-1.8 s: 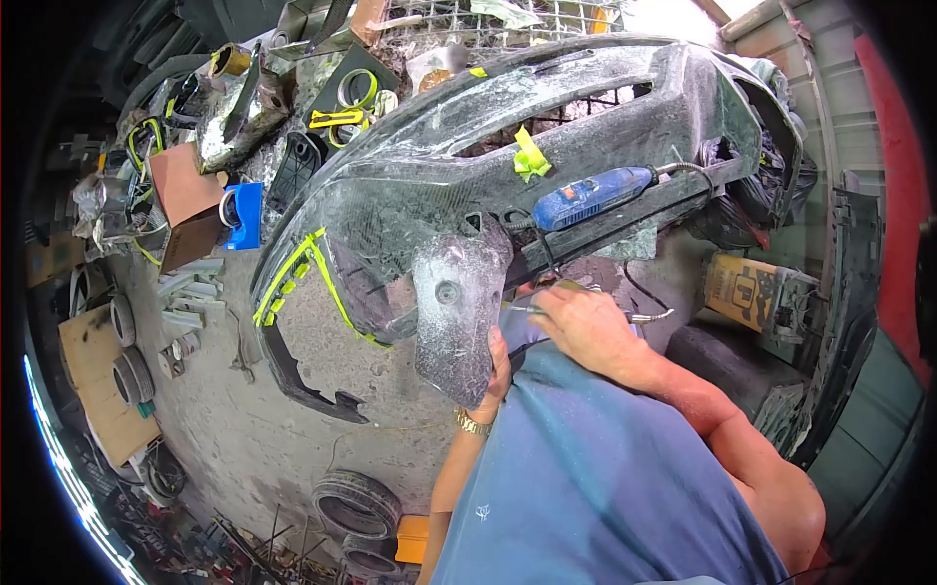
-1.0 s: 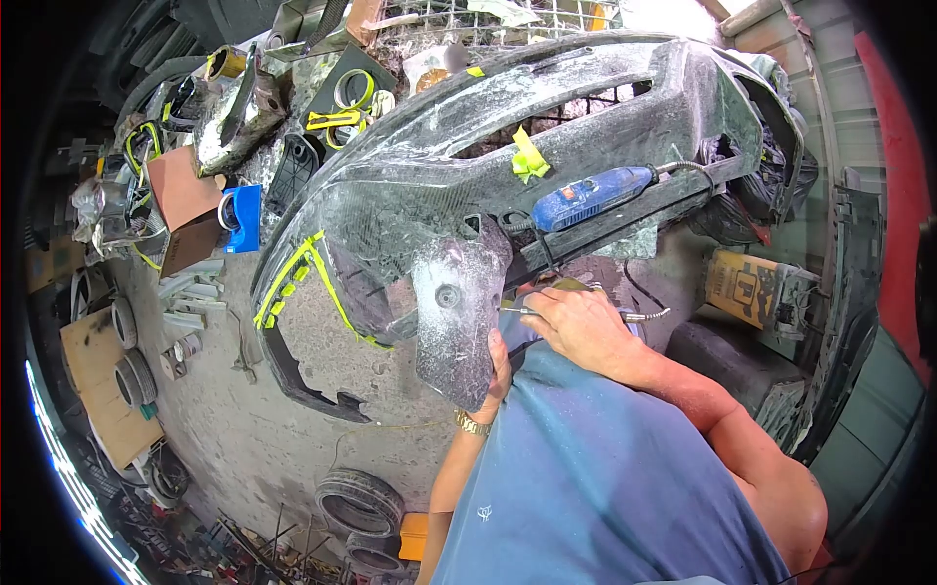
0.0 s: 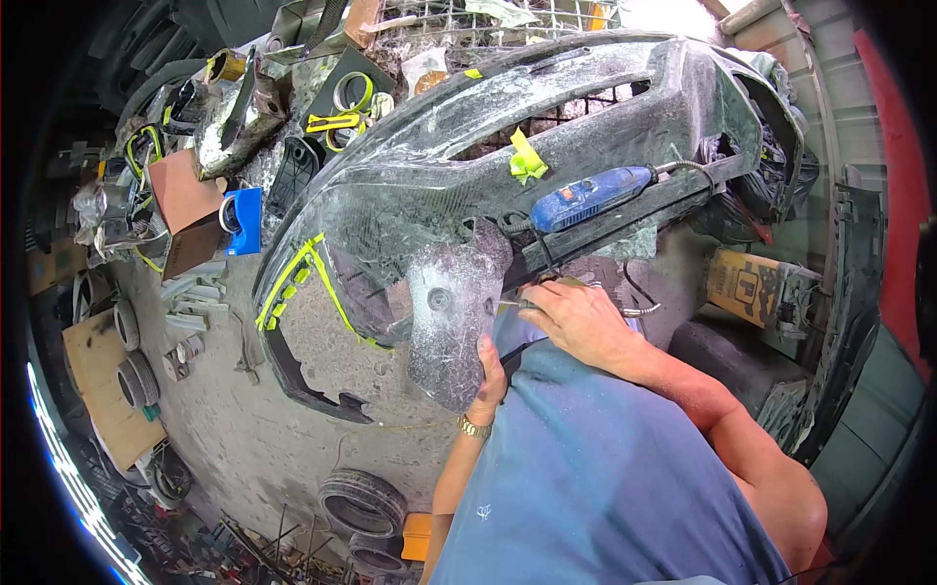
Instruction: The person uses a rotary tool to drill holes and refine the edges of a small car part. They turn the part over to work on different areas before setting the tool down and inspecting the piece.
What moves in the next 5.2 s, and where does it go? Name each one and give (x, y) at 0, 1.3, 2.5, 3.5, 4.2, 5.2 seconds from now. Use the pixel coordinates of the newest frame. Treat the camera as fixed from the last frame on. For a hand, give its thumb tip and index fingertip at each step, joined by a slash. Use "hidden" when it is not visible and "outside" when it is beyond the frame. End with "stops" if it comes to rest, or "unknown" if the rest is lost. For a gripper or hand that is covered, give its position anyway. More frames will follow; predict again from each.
dusty carbon-fiber mirror cover: (455, 312) (437, 307) (451, 309) (447, 312) (403, 325) (397, 302)
rotary tool flex-shaft handpiece: (567, 310) (534, 363) (565, 313) (576, 258) (571, 287) (538, 345)
left hand: (481, 341)/(455, 314) (413, 349)/(417, 316) (468, 338)/(458, 316) (453, 368)/(425, 332) (344, 346)/(360, 308) (333, 290)/(357, 268)
right hand: (529, 314)/(538, 300) (512, 383)/(479, 341) (521, 325)/(534, 313) (532, 264)/(518, 247) (533, 298)/(522, 289) (494, 336)/(492, 308)

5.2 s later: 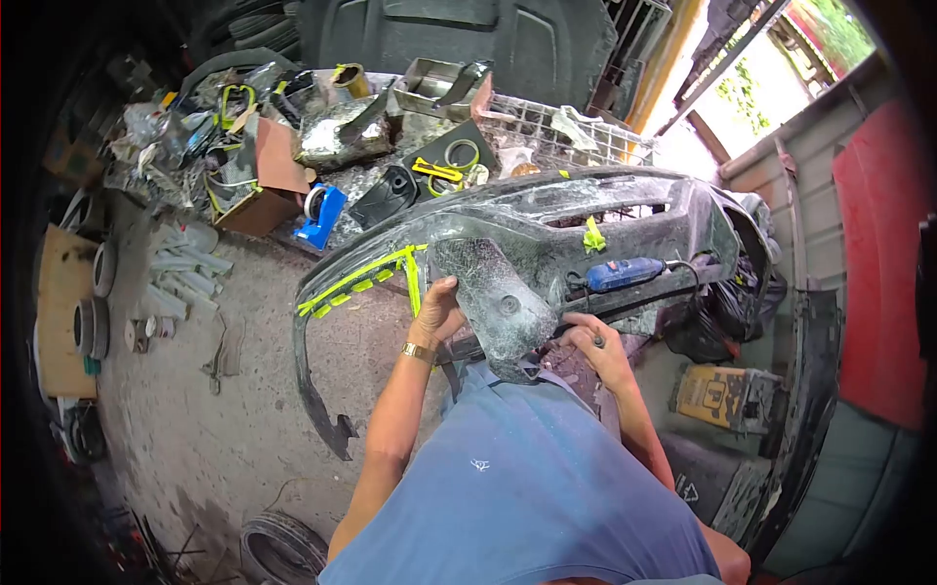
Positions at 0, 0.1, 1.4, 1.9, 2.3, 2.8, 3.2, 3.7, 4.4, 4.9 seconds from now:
dusty carbon-fiber mirror cover: (498, 303) (497, 305) (502, 318) (527, 313) (535, 313) (528, 312) (525, 311) (519, 302) (513, 292) (511, 291)
rotary tool flex-shaft handpiece: (599, 347) (589, 347) (575, 339) (592, 321) (596, 320) (590, 314) (579, 311) (577, 305) (587, 288) (596, 301)
left hand: (451, 278)/(471, 270) (451, 280)/(472, 272) (467, 279)/(490, 275) (501, 280)/(510, 274) (515, 281)/(520, 274) (496, 299)/(506, 289) (501, 291)/(512, 287) (497, 301)/(505, 283) (476, 285)/(477, 272) (479, 289)/(477, 276)
right hand: (572, 334)/(567, 321) (559, 336)/(558, 313) (540, 334)/(537, 317) (566, 322)/(557, 312) (571, 322)/(561, 315) (566, 316)/(553, 311) (555, 313)/(543, 312) (553, 307)/(544, 305) (560, 291)/(550, 291) (570, 295)/(564, 284)

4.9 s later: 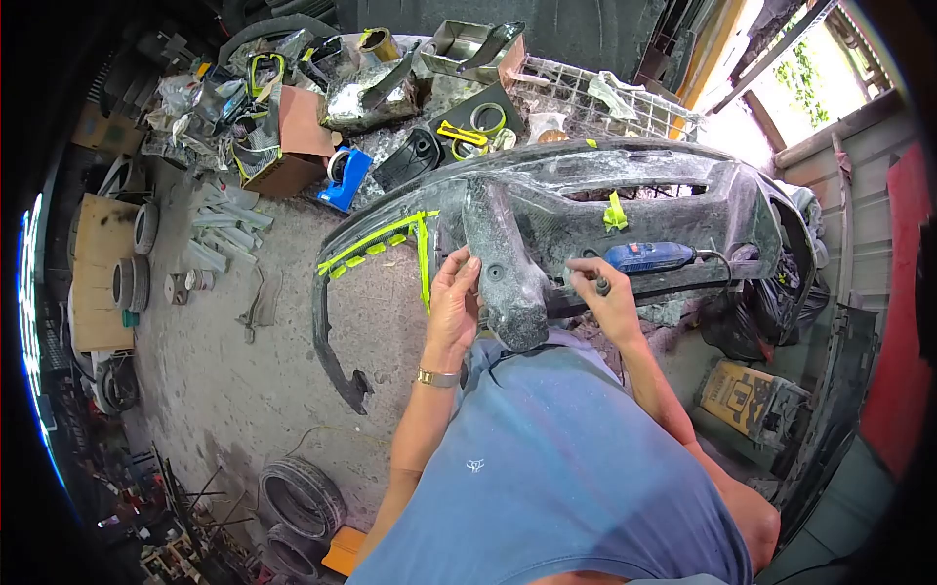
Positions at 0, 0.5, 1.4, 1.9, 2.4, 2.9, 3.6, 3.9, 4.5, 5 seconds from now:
dusty carbon-fiber mirror cover: (508, 268) (513, 270) (517, 289) (518, 290) (519, 289) (519, 288) (517, 286) stops
rotary tool flex-shaft handpiece: (602, 287) (571, 300) (575, 340) (566, 341) (566, 340) (564, 339) (566, 335) (565, 340) (567, 339) (561, 334)
left hand: (473, 263)/(474, 248) (484, 257)/(483, 247) (499, 271)/(499, 269) (502, 273)/(499, 270) (505, 273)/(501, 271) (507, 273)/(501, 269) (506, 271)/(499, 268) (501, 270)/(498, 266) (497, 268)/(495, 265) (492, 269)/(491, 266)
right hand: (573, 277)/(570, 265) (541, 303)/(543, 293) (548, 345)/(553, 328) (537, 351)/(545, 335) (539, 349)/(551, 334) (539, 347)/(551, 332) (539, 343)/(552, 331) (537, 344)/(550, 330) stops

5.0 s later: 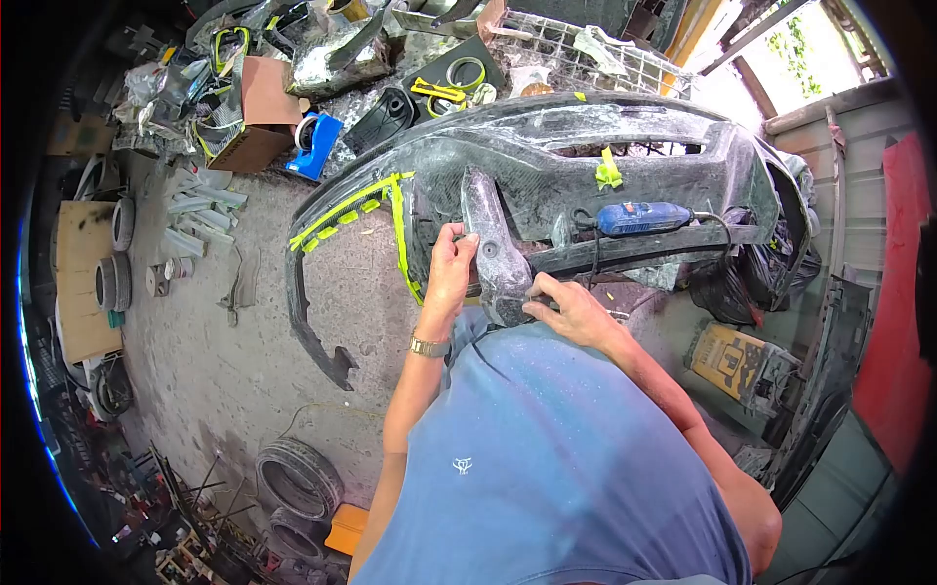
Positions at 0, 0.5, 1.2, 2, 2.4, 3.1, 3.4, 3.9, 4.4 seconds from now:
dusty carbon-fiber mirror cover: (496, 250) (493, 250) (501, 255) (526, 214) (545, 191) (579, 174) (575, 167) (556, 173) (550, 172)
rotary tool flex-shaft handpiece: (553, 303) (566, 267) (586, 245) (595, 236) (602, 218) (638, 202) (647, 190) (619, 200) (607, 203)
left hand: (475, 233)/(474, 230) (466, 235)/(469, 229) (463, 242)/(467, 234) (488, 226)/(491, 201) (494, 244)/(510, 222) (530, 233)/(550, 220) (534, 265)/(542, 236) (507, 238)/(510, 226) (505, 225)/(502, 207)
right hand: (527, 312)/(534, 299) (538, 272)/(547, 260) (553, 239)/(568, 240) (566, 219)/(554, 209) (577, 189)/(580, 181) (613, 174)/(606, 163) (627, 173)/(603, 153) (600, 197)/(577, 173) (586, 196)/(571, 174)

